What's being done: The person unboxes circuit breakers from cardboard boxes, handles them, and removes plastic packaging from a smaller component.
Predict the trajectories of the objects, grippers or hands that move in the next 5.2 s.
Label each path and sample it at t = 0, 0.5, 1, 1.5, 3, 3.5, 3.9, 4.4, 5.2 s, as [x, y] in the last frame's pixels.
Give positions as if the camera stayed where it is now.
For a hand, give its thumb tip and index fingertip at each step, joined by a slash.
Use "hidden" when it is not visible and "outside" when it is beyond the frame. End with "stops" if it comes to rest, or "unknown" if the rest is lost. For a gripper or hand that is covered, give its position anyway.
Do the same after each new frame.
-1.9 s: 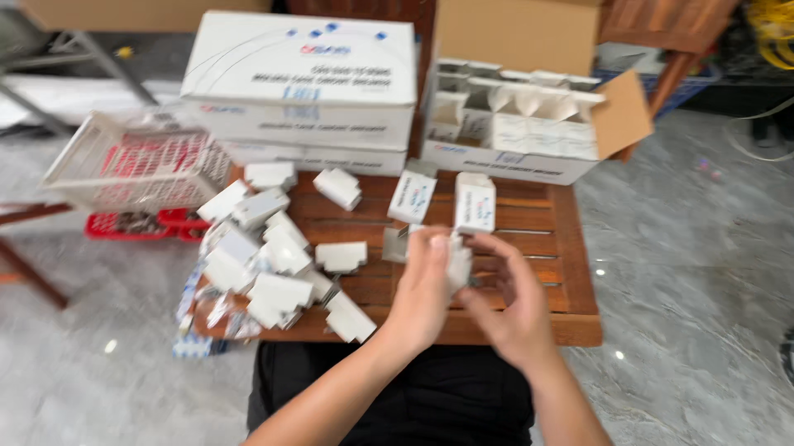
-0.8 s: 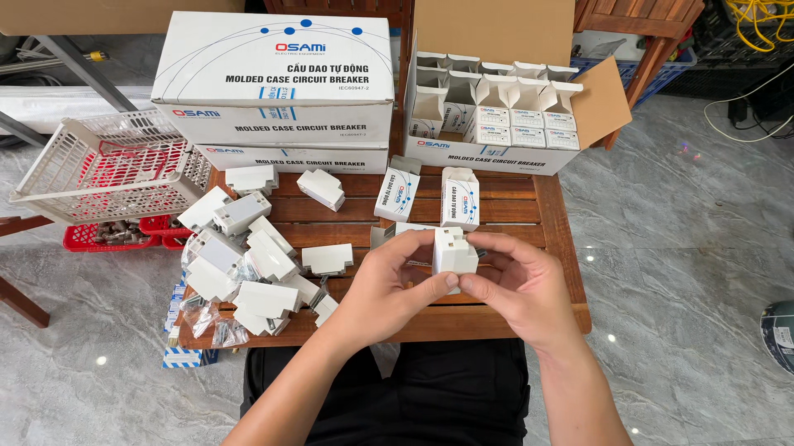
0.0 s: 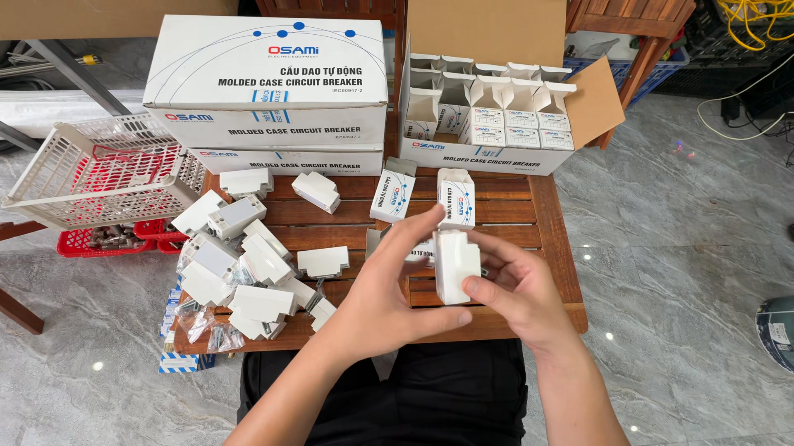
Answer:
white circuit breaker: [457, 265] [445, 264] [454, 268] [469, 261] [461, 253] [542, 244] [562, 237] [527, 220] [490, 245]
small white Osami box: [455, 198] [455, 198] [455, 198] [455, 198] [455, 198] [463, 186] [504, 217] [484, 246] [482, 243]
left hand: [467, 318]/[445, 212] [425, 241]/[470, 241] [454, 272]/[455, 232] [460, 290]/[444, 221] [446, 228]/[470, 222] [483, 206]/[451, 180] [498, 246]/[508, 206] [496, 268]/[486, 217] [445, 289]/[470, 241]
right hand: [463, 284]/[461, 233] [439, 297]/[457, 241] [462, 288]/[458, 237] [455, 290]/[470, 236] [458, 279]/[468, 235] [550, 254]/[539, 226] [587, 242]/[563, 201] [525, 227]/[546, 198] [475, 278]/[467, 258]

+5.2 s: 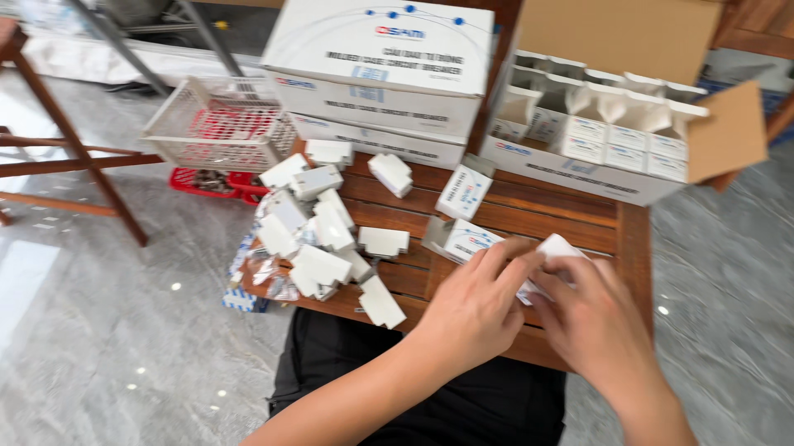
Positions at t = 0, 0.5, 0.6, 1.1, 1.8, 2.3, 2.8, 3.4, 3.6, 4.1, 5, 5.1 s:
white circuit breaker: [563, 271] [544, 282] stops
small white Osami box: [552, 263] [524, 277] [524, 278] [544, 271] stops
small clear bag of screws: hidden hidden hidden [437, 257] [483, 284] [486, 286] [473, 300] [482, 316] [481, 300] [488, 296] [501, 314] [504, 318]
left hand: [500, 299]/[541, 257] [319, 238]/[308, 263] [297, 234]/[296, 259] [421, 238]/[419, 261] [471, 288]/[478, 284] [468, 291]/[476, 290] [468, 310]/[468, 313] [472, 320]/[465, 321] [476, 307]/[471, 314] [466, 304]/[475, 305] [497, 321]/[502, 319] [499, 318]/[498, 319]
right hand: [534, 298]/[530, 275] [544, 278]/[545, 275] [541, 281]/[542, 278] [509, 284]/[501, 271] [490, 287]/[493, 275] [492, 284]/[500, 275] [476, 295]/[484, 287] [487, 305]/[489, 290] [488, 314]/[490, 288] [486, 307]/[488, 288] [506, 318]/[501, 309] [504, 328]/[500, 308]

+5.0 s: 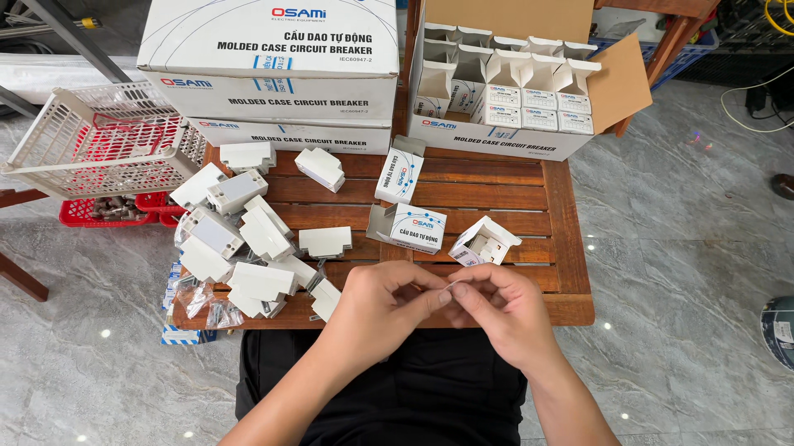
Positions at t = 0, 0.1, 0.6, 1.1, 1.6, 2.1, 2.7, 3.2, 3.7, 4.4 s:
small white Osami box: [483, 245] [483, 245] [483, 245] [483, 245] [488, 236] [489, 235] [494, 246] [487, 250] [486, 250] [503, 212]
small clear bag of screws: [450, 287] [453, 290] [452, 287] [481, 260] [476, 240] [475, 237] hidden hidden hidden hidden
left hand: [447, 296]/[451, 293] [448, 292]/[448, 293] [446, 284]/[445, 293] [484, 256]/[482, 265] [470, 240]/[476, 228] [470, 246]/[473, 239] [471, 262]/[481, 251] [473, 264]/[479, 236] [473, 250]/[482, 250] [459, 265]/[467, 243]
right hand: [455, 289]/[450, 282] [455, 300]/[449, 281] [455, 298]/[445, 279] [492, 270]/[491, 253] [484, 239]/[483, 234] [484, 242]/[488, 242] [519, 245]/[526, 220] [494, 263]/[493, 249] [493, 262]/[490, 255] [510, 232]/[507, 187]

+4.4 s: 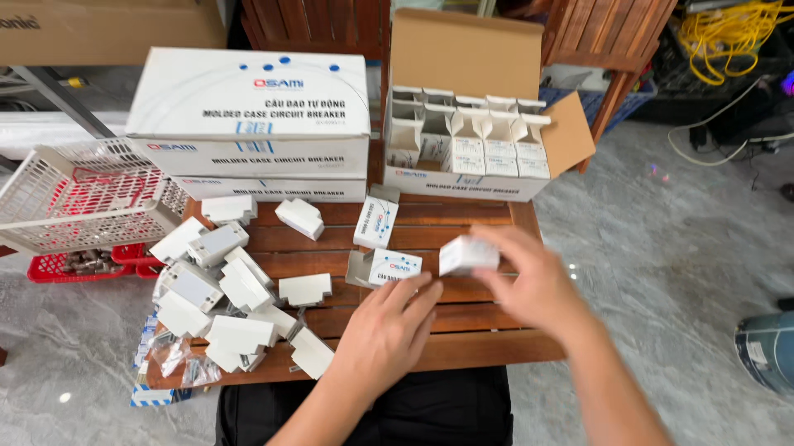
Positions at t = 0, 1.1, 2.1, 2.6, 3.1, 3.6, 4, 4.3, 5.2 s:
small white Osami box: [469, 255] [437, 151] [430, 155] [431, 140] [427, 146] stops
white circuit breaker: [305, 289] [305, 289] [305, 289] [305, 289] [305, 289] [305, 289] [316, 286] [367, 275] [394, 283]
small white Osami box: [395, 268] [395, 268] [395, 268] [395, 268] [388, 269] [430, 267] stops
left hand: [431, 307]/[437, 285] [408, 359]/[401, 362] [408, 373]/[397, 371] [406, 378]/[395, 383] [388, 361]/[391, 371] [402, 376]/[383, 382] [371, 376]/[355, 391] [333, 306]/[327, 281] [393, 321]/[388, 267]
right hand: [477, 273]/[471, 232] [440, 165]/[434, 135] [425, 163]/[421, 146] [432, 156]/[430, 135] [379, 290]/[384, 236] [358, 294]/[346, 270] [327, 301]/[310, 264] [364, 300]/[367, 266] [427, 291]/[404, 266]

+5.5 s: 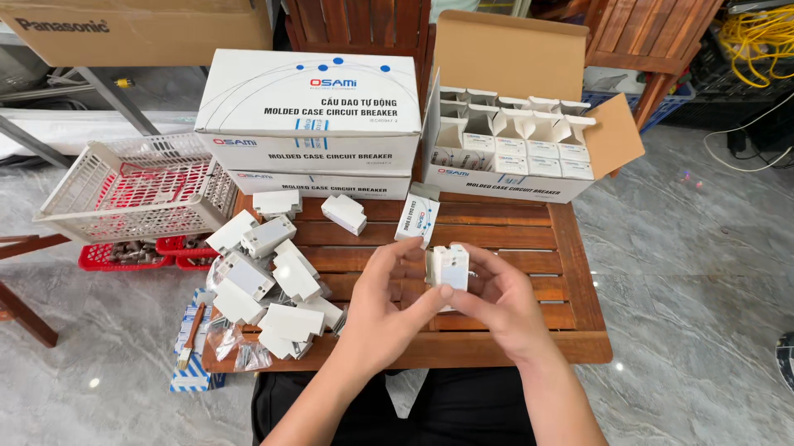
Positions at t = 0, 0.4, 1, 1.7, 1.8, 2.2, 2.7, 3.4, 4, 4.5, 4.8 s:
white circuit breaker: [449, 271] [438, 280] [447, 271] [453, 270] [450, 270] [449, 266] [448, 268] [456, 281] stops
left hand: [447, 288]/[425, 240] [441, 301]/[439, 255] [462, 325]/[438, 240] [428, 269]/[422, 242] [438, 277]/[428, 248] [431, 277]/[424, 242] [437, 281]/[428, 244] [446, 294]/[442, 263] [436, 287]/[444, 260] [468, 317]/[442, 248] [475, 319]/[447, 254]
right hand: [450, 294]/[456, 249] [437, 304]/[439, 244] [444, 309]/[452, 237] [449, 297]/[467, 262] [446, 294]/[467, 262] [456, 297]/[462, 249] [456, 291]/[456, 251] [456, 300]/[469, 262] [454, 303]/[462, 263] [458, 309]/[460, 252] [469, 290]/[462, 258]

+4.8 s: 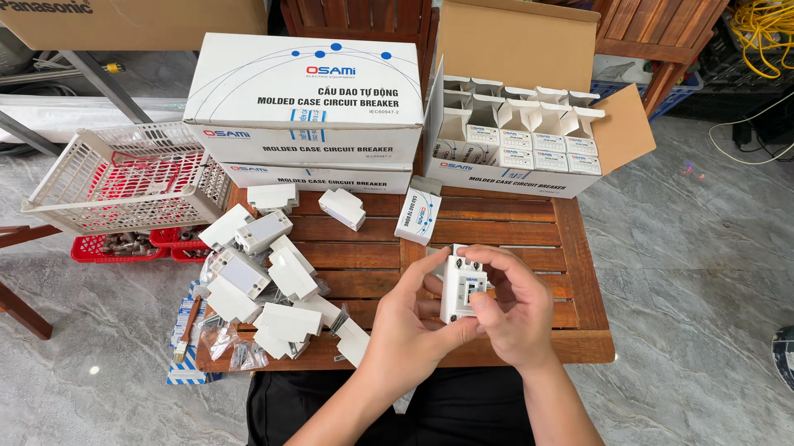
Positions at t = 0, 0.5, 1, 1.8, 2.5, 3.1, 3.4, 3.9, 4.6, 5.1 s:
white circuit breaker: [463, 286] [461, 287] [459, 288] [516, 265] [520, 290] [494, 296] [477, 296] [482, 300] [482, 300] hidden
small white Osami box: [480, 253] [480, 253] [480, 253] [490, 266] [494, 278] [488, 288] [469, 291] [450, 308] stops
small clear bag of screws: hidden hidden hidden hidden hidden hidden hidden hidden [326, 286] [363, 299]
left hand: [481, 321]/[451, 252] [473, 319]/[446, 252] [481, 322]/[448, 266] [441, 280]/[442, 283] [457, 292]/[467, 296] [452, 303]/[459, 305] [435, 303]/[443, 311] [230, 292]/[230, 288] [292, 305]/[289, 289] [357, 306]/[362, 299]
right hand: [475, 292]/[467, 257] [463, 315]/[472, 288] [457, 341]/[471, 266] [515, 273]/[519, 253] [522, 312]/[517, 278] [506, 319]/[487, 279] [511, 309]/[481, 300] [479, 329]/[475, 322] [332, 275]/[332, 278] [376, 287]/[372, 289]

